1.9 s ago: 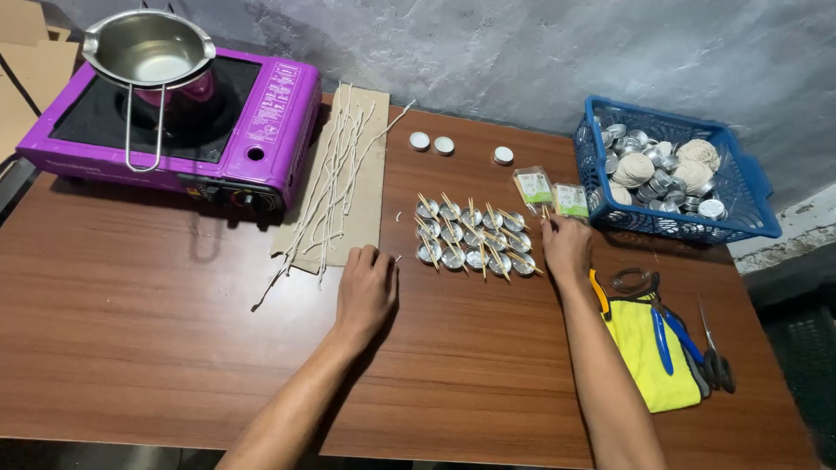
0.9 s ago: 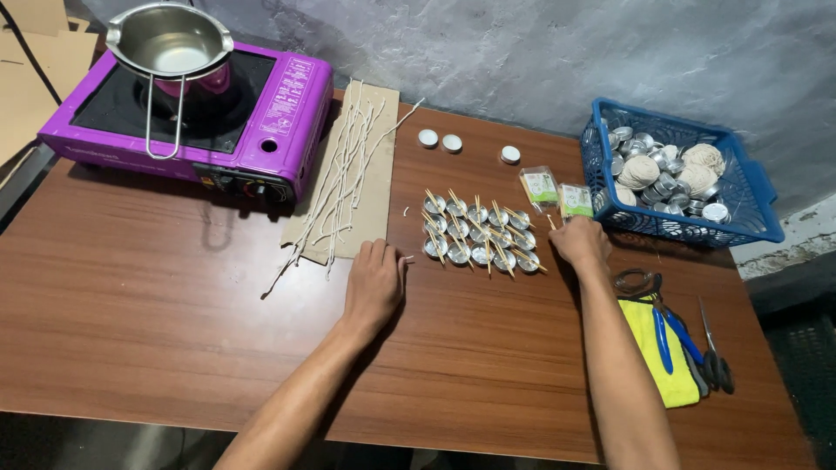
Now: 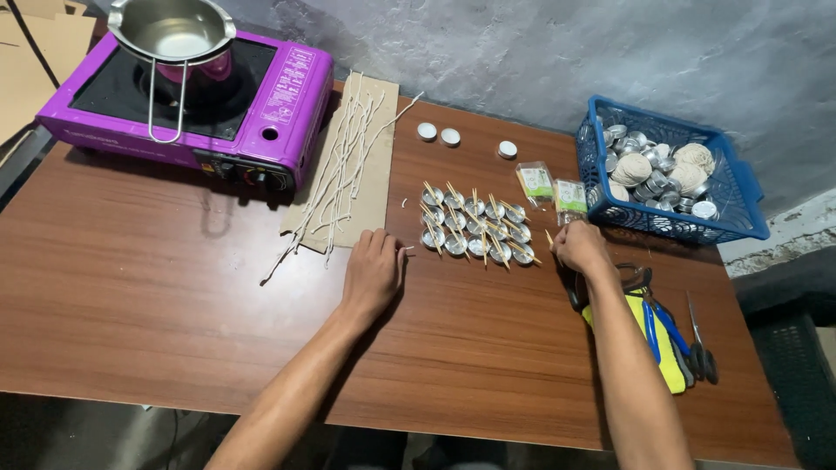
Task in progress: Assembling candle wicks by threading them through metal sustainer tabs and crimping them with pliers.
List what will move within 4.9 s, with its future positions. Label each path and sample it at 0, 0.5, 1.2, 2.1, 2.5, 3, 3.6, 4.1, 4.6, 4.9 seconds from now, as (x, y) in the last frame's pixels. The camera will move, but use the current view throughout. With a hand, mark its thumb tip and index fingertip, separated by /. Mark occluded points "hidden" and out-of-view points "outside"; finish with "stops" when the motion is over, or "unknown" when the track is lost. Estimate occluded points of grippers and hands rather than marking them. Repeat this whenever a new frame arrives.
pair of wooden toothpicks: (550, 240) (554, 227) (470, 272) (452, 295) (451, 293) (454, 292) (454, 294) (458, 290) stops
short white wick piece: (409, 248) (416, 248) (456, 291) (451, 310) (452, 309) (453, 307) (454, 310) (469, 296) (484, 281) (478, 285)
left hand: (403, 250)/(396, 254) (411, 252)/(408, 253) (448, 293)/(448, 273) (448, 296)/(450, 289) (444, 292)/(446, 291) (444, 290)/(444, 289) (445, 289)/(445, 284) (443, 288)/(445, 290) (441, 279)/(444, 281) (446, 284)/(448, 288)
right hand: (557, 247)/(550, 252) (558, 237)/(558, 236) (474, 289)/(470, 283) (460, 305)/(455, 307) (461, 306)/(456, 304) (463, 306)/(458, 304) (464, 308)/(459, 307) (478, 293)/(473, 290) (492, 283)/(486, 279) (480, 289)/(475, 286)

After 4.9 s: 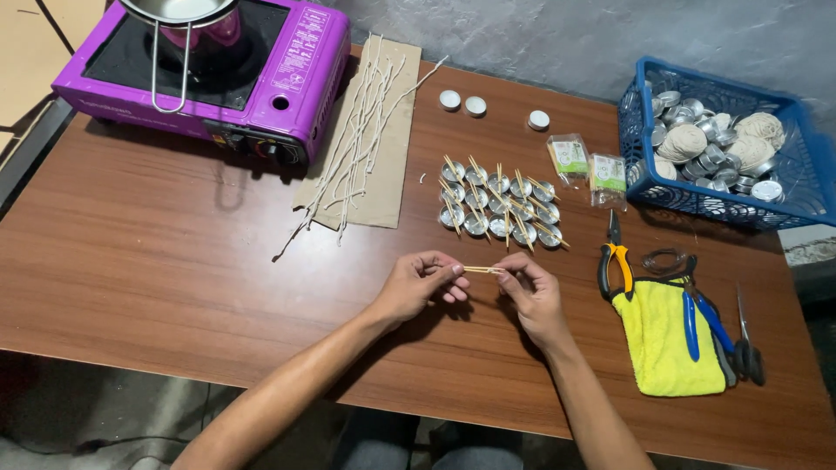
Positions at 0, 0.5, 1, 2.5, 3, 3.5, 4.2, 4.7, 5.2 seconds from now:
pair of wooden toothpicks: (479, 269) (483, 270) (478, 269) (475, 282) (471, 288) (474, 278) (478, 279) (509, 275) (509, 282)
short white wick piece: (498, 270) (474, 273) (486, 272) (478, 283) (473, 287) (469, 279) (473, 280) (500, 275) (502, 283)
coil of thin wire: (666, 262) (666, 262) (666, 262) (666, 262) (666, 262) (666, 262) (661, 263) (626, 293) (603, 292)
left hand: (462, 269)/(465, 272) (465, 270)/(465, 272) (459, 269)/(459, 272) (460, 291)/(472, 279) (454, 292)/(458, 287) (448, 286)/(455, 281) (448, 287)/(457, 281) (488, 294)/(487, 291) (488, 297)/(488, 292)
right hand: (500, 274)/(495, 271) (477, 275)/(474, 268) (486, 282)/(491, 251) (483, 285)/(477, 280) (480, 288)/(475, 285) (564, 255)/(562, 243) (676, 223)/(677, 219) (618, 258)/(613, 254) (533, 290)/(532, 287)

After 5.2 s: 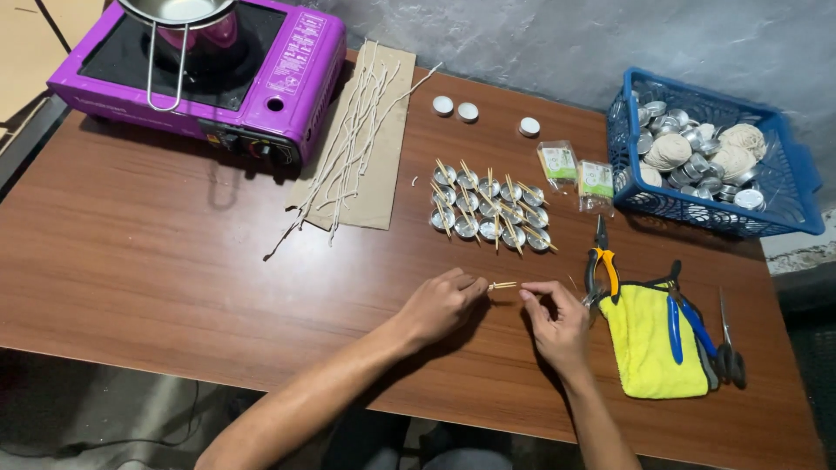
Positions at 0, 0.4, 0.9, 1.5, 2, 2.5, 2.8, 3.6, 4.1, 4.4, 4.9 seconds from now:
pair of wooden toothpicks: (500, 286) (501, 291) (500, 294) (498, 297) (500, 298) (507, 298) (510, 299) (508, 297) (505, 306) (503, 314) (502, 328)
short white wick piece: (494, 287) (496, 291) hidden hidden hidden hidden hidden (500, 297) (497, 305) (496, 313) (495, 326)
left hand: (479, 301)/(480, 296) (479, 300)/(485, 294) (481, 300)/(484, 293) (479, 303)/(487, 295) (480, 304)/(489, 296) (482, 302)/(490, 296) (482, 306)/(491, 296) (487, 307)/(496, 301) (489, 308)/(503, 303) (485, 318)/(498, 318) (483, 332)/(495, 336)
right hand: (524, 294)/(523, 292) (515, 299)/(514, 290) (513, 302)/(509, 294) (510, 299)/(502, 287) (501, 304)/(499, 289) (505, 299)/(499, 289) (505, 295)/(501, 289) (503, 304)/(500, 288) (505, 312)/(497, 300) (501, 314)/(492, 308) (502, 319)/(499, 319)

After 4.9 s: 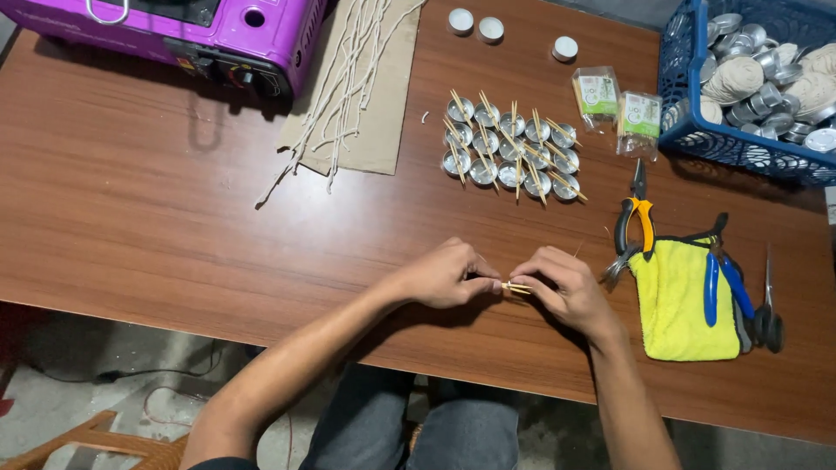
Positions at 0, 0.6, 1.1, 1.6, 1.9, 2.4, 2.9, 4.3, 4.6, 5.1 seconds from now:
pair of wooden toothpicks: (515, 287) (512, 250) (518, 274) (506, 279) (509, 252) (520, 279) (509, 258) (510, 236) stops
short white wick piece: (507, 285) (504, 251) (510, 274) (505, 261) (502, 253) (510, 279) (502, 260) (502, 239) stops
blue-handled wire cutters: (721, 278) (721, 278) (721, 278) (721, 278) (721, 278) (721, 278) (721, 278) (715, 268) (758, 287) (790, 267)
yellow cloth: (687, 299) (687, 299) (687, 299) (687, 299) (687, 299) (687, 299) (687, 299) (687, 299) (699, 309) (712, 331)
left hand: (493, 292)/(505, 296) (500, 259)/(507, 257) (501, 278)/(513, 277) (495, 280)/(504, 284) (496, 259)/(506, 254) (501, 281)/(510, 283) (491, 265)/(500, 266) (494, 244)/(503, 247) stops
right hand: (514, 277)/(511, 277) (516, 265)/(510, 259) (518, 264)/(512, 263) (515, 272)/(510, 275) (511, 265)/(507, 261) (513, 266)/(508, 266) (509, 272)/(506, 269) (702, 278)/(710, 280) (759, 271)/(756, 274) (774, 272)/(787, 274)

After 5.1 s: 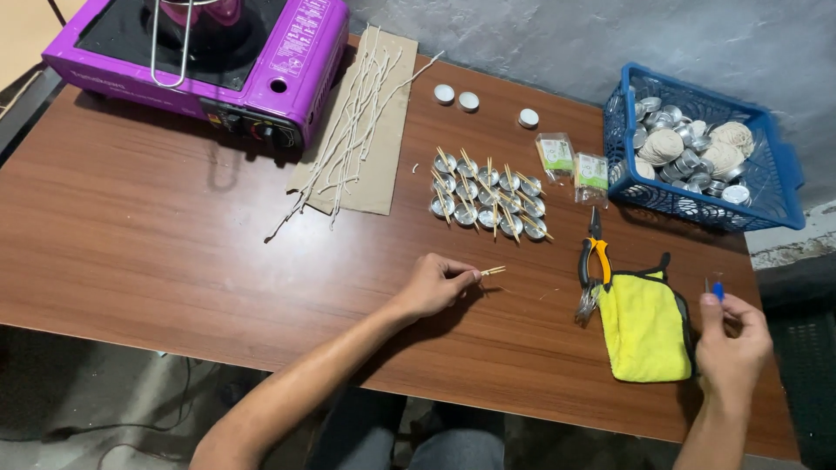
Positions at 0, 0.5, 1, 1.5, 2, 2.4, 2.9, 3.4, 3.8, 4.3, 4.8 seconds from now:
pair of wooden toothpicks: (491, 270) (490, 272) (491, 272) (490, 274) (487, 264) (487, 264) (487, 264) (489, 268) (489, 277) (481, 282) (480, 286)
coil of thin wire: (588, 303) (588, 303) (588, 303) (588, 303) (588, 303) (588, 303) (601, 292) (673, 267) (682, 271) stops
blue-handled wire cutters: (717, 292) (524, 309) (518, 307) (517, 309) (629, 279) (656, 296) (661, 304) stops
right hand: (707, 298)/(718, 300) (512, 312)/(532, 313) (506, 309)/(525, 308) (505, 312)/(524, 316) (612, 279)/(621, 295) (645, 298)/(660, 308) (603, 304)/(606, 294) (679, 260)/(698, 257) (520, 286)/(509, 271) (488, 286)/(485, 282) (481, 291)/(487, 288)

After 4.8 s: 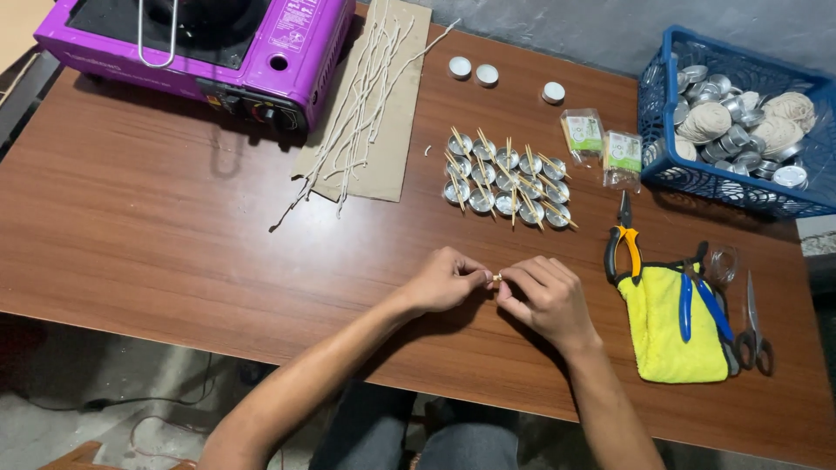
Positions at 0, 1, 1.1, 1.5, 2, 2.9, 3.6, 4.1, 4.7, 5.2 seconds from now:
pair of wooden toothpicks: (496, 278) (499, 276) (499, 277) (500, 279) (500, 283) (505, 289) (503, 274) (501, 250) (506, 257) (510, 263)
short white wick piece: hidden (499, 275) (499, 275) (500, 278) (500, 283) (505, 289) (497, 266) (492, 249) (497, 257) (501, 264)
orange and black needle-nose pliers: (624, 234) (624, 234) (624, 234) (624, 234) (624, 234) (624, 234) (624, 234) (624, 233) (624, 282) (515, 328)
left hand: (492, 274)/(497, 282) (488, 280)/(497, 286) (487, 279)/(498, 287) (492, 283)/(499, 286) (491, 286)/(500, 283) (497, 290)/(506, 288) (499, 270)/(497, 291) (483, 249)/(471, 271) (486, 255)/(470, 279) (491, 265)/(482, 289)
right hand: (497, 283)/(503, 280) (506, 287)/(505, 276) (507, 286)/(503, 278) (506, 286)/(503, 281) (505, 285)/(503, 283) (507, 289)/(502, 288) (508, 280)/(503, 283) (606, 245)/(626, 253) (633, 294)/(616, 297) (526, 340)/(514, 352)

